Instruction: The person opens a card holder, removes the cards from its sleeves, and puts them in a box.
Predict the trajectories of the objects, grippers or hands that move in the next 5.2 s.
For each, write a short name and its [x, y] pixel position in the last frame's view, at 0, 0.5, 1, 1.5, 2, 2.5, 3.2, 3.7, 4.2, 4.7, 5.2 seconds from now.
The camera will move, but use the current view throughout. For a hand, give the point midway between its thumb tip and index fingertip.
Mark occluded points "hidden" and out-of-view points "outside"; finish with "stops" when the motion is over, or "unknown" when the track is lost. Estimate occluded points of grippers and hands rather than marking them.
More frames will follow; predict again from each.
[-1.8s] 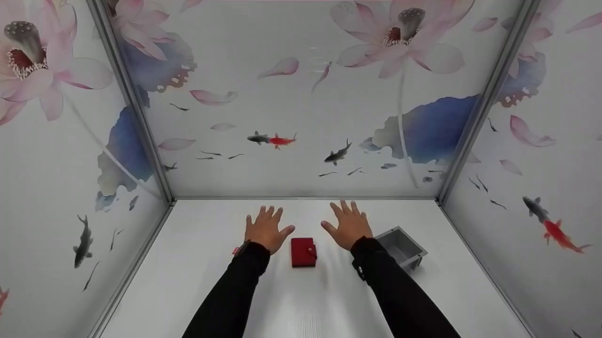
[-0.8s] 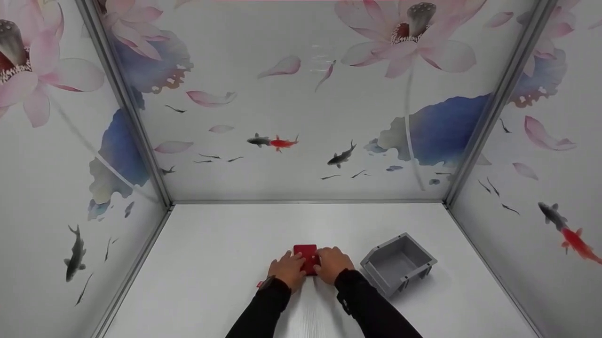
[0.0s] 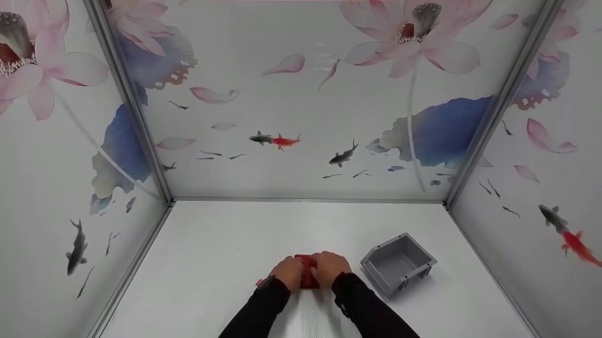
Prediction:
left hand: [304, 275] [305, 275] [305, 272] [306, 273] [305, 273] [306, 272] [307, 275] [315, 282] [318, 269] [307, 271] [292, 273]
right hand: [318, 266] [320, 273] [317, 269] [317, 267] [316, 268] [328, 270] [331, 276] stops

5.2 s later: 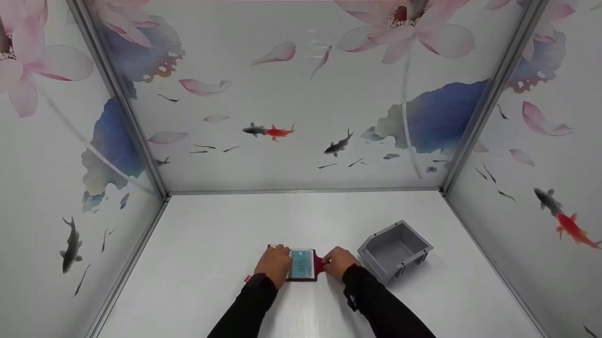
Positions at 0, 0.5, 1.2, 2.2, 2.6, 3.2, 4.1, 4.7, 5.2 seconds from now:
teal card: hidden hidden hidden [280, 259] [281, 262] [292, 268] stops
left hand: [289, 264] [302, 272] [300, 260] [287, 263] [285, 269] [296, 272] stops
right hand: [329, 266] [329, 267] [329, 267] [329, 267] [328, 268] [334, 269] [309, 267] [312, 275] [313, 272]

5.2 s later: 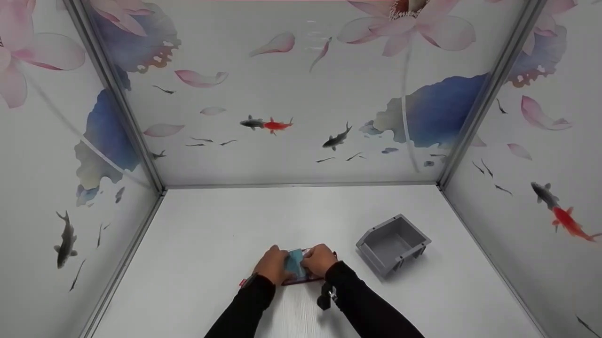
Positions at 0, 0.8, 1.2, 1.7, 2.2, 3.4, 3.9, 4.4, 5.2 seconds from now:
teal card: [294, 262] [294, 263] [298, 262] [306, 260] [316, 255] [378, 229] [389, 234] [390, 238] [381, 249]
right hand: [312, 266] [311, 266] [312, 266] [320, 261] [326, 254] [387, 227] [405, 233] [406, 237] [394, 244]

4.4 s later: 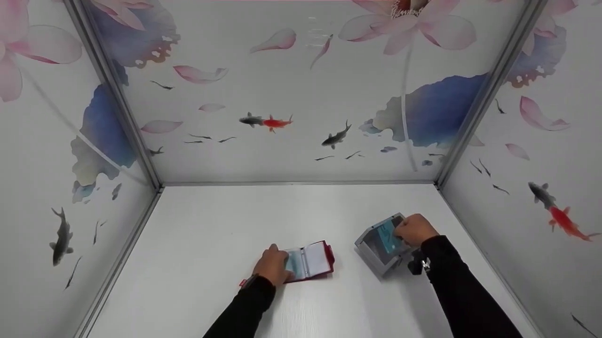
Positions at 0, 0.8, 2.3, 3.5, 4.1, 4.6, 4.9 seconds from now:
teal card: [389, 237] [380, 247] [379, 250] stops
right hand: [405, 235] [393, 242] [391, 244] [326, 252] [305, 268] stops

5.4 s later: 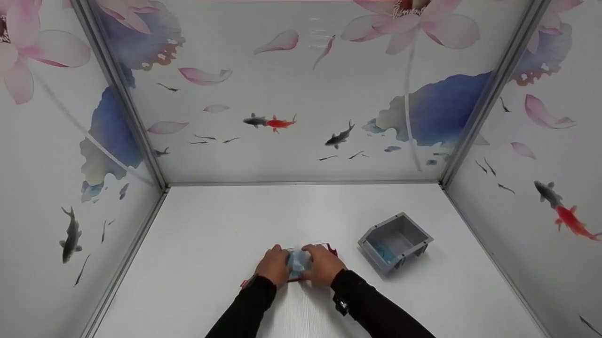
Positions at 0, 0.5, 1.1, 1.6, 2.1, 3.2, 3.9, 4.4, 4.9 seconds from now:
right hand: [306, 263] [311, 259] [322, 264] [321, 260] [317, 257] [308, 260] stops

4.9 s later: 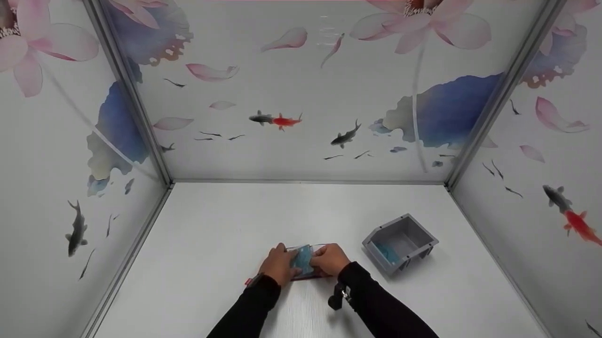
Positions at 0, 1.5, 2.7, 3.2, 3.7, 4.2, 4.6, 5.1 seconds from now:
teal card: [304, 260] [317, 252] [372, 226] [398, 226] [403, 230] [401, 232] [398, 239] [388, 249]
right hand: [315, 263] [333, 257] [387, 227] [415, 226] [417, 228] [416, 232] [413, 240] [397, 243]

